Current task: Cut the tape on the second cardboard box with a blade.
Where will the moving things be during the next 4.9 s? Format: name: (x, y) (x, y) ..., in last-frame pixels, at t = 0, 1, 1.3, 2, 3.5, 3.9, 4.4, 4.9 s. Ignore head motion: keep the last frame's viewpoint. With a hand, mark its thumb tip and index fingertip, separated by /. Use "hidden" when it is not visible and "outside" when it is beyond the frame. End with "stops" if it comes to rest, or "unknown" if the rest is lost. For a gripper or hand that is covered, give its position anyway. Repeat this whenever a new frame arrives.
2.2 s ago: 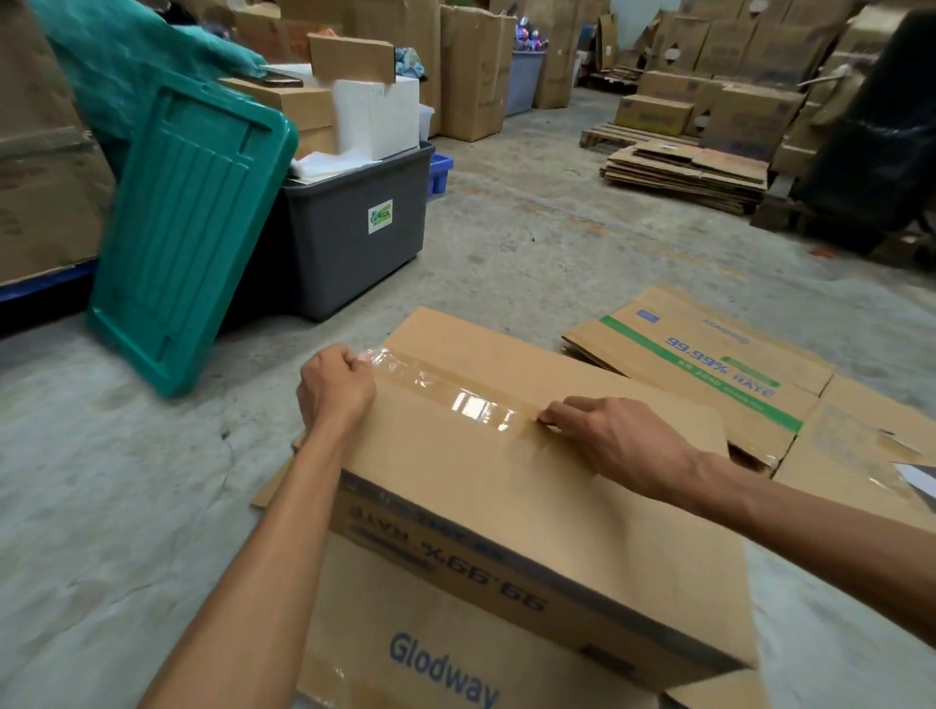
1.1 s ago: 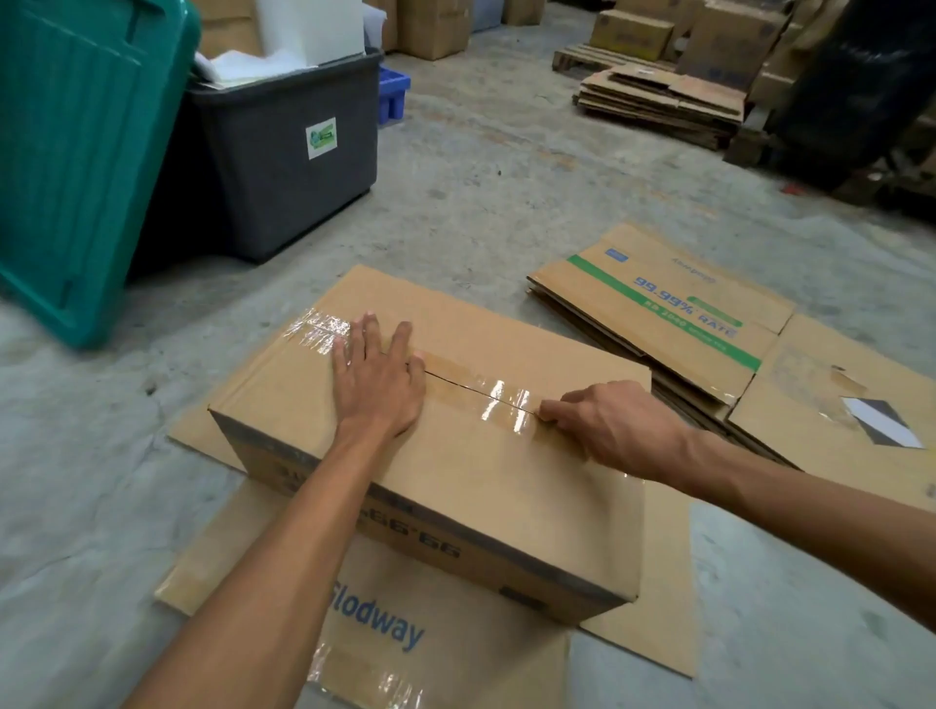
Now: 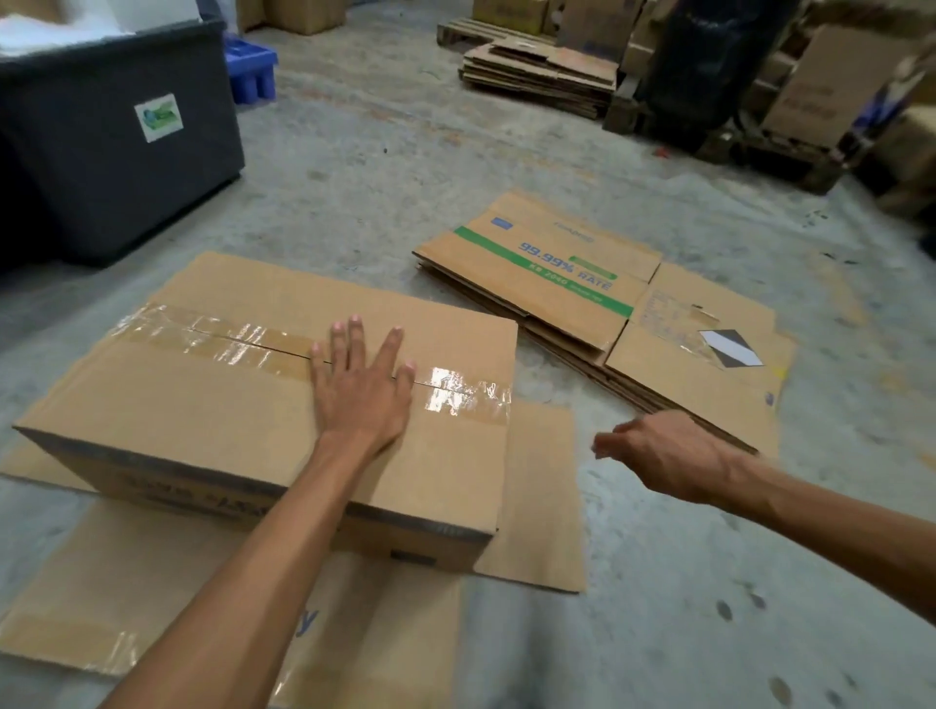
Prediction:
cardboard box with grey-blue stripe: (278, 409) (283, 414) (283, 414) (284, 412) (265, 392) (311, 404) (313, 400) (325, 407)
small blade with white wrapped handle: hidden (519, 387) (524, 394) (517, 388) (557, 460) (624, 586) stops
left hand: (407, 360)/(393, 319) (409, 361)/(396, 323) (409, 360)/(396, 323) (409, 360)/(395, 320) (405, 359)/(391, 324) (420, 366)/(405, 332) (418, 354)/(413, 331) (142, 337)/(127, 350)
right hand: (607, 444)/(590, 444) (524, 389)/(527, 391) (529, 395)/(531, 397) (522, 390)/(525, 395) (573, 454)/(562, 456) (626, 618)/(628, 578) (569, 454)/(550, 458) (496, 376)/(524, 382)

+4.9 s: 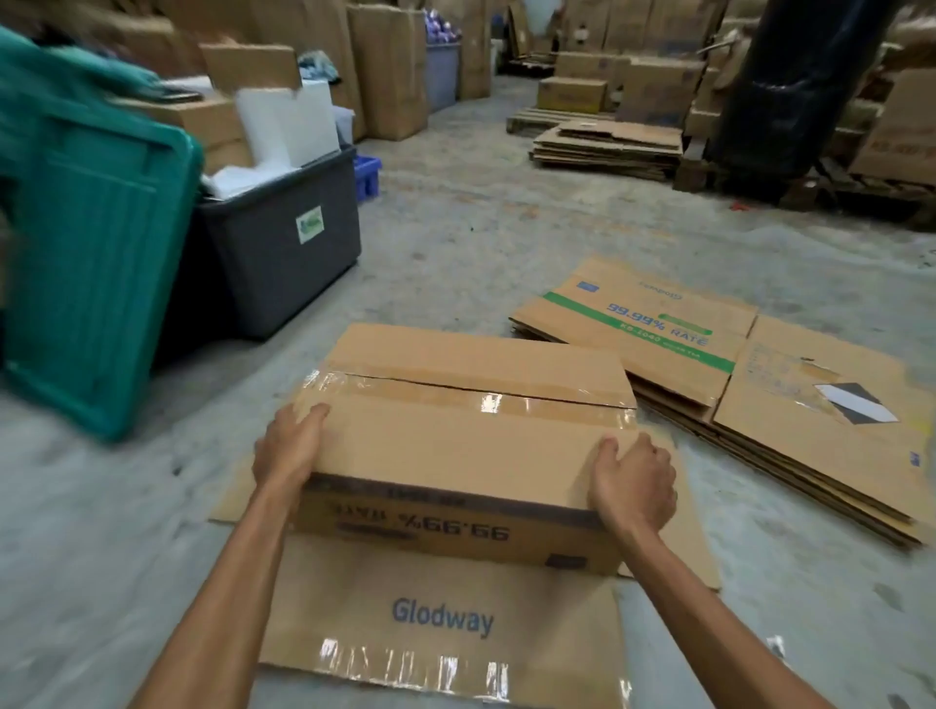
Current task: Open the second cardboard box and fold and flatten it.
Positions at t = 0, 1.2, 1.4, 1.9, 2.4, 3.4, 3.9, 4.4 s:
cardboard box with grey-blue stripe: (461, 460) (453, 494) (467, 462) (521, 312) (454, 468) (460, 480) (462, 487) (462, 489)
left hand: (324, 401)/(305, 411) (383, 426)/(354, 394) (382, 400)/(349, 392) (258, 208)/(252, 195) (297, 533)/(331, 503) (419, 497)/(414, 461) (353, 568)/(395, 498) (326, 579)/(366, 509)
right hand: (613, 433)/(638, 438) (523, 470)/(594, 436) (562, 436)/(580, 441) (813, 274)/(707, 265) (690, 635)/(621, 553) (464, 521)/(492, 480) (489, 669)/(488, 536) (494, 616)/(468, 534)

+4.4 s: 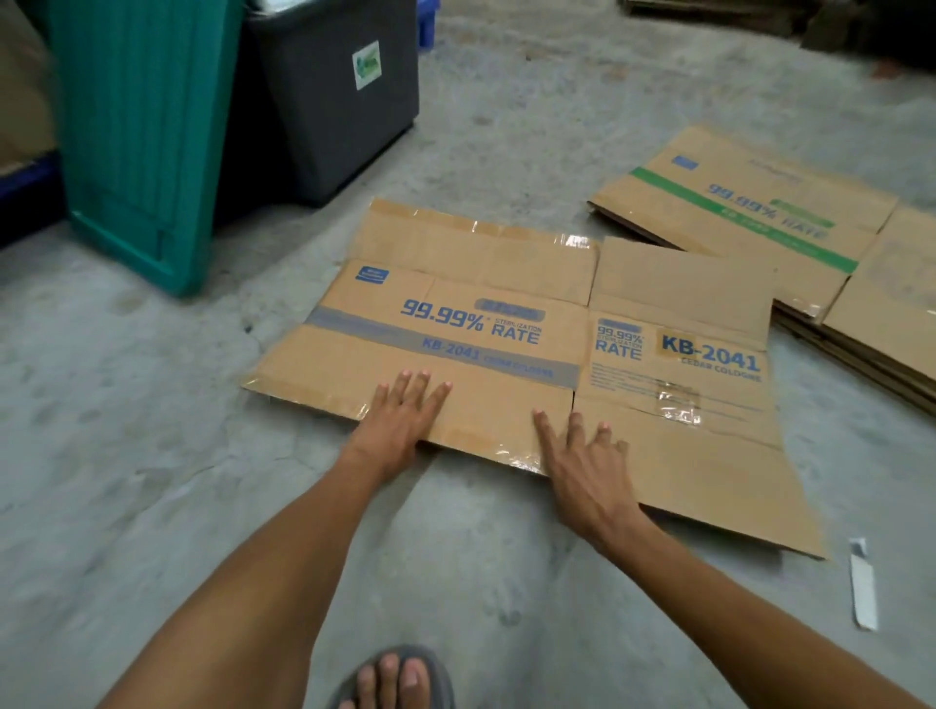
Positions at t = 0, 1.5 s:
cardboard box with grey-blue stripe: (541, 365) outside
left hand: (400, 439)/(439, 377) (877, 17)/outside
right hand: (567, 486)/(545, 410) outside

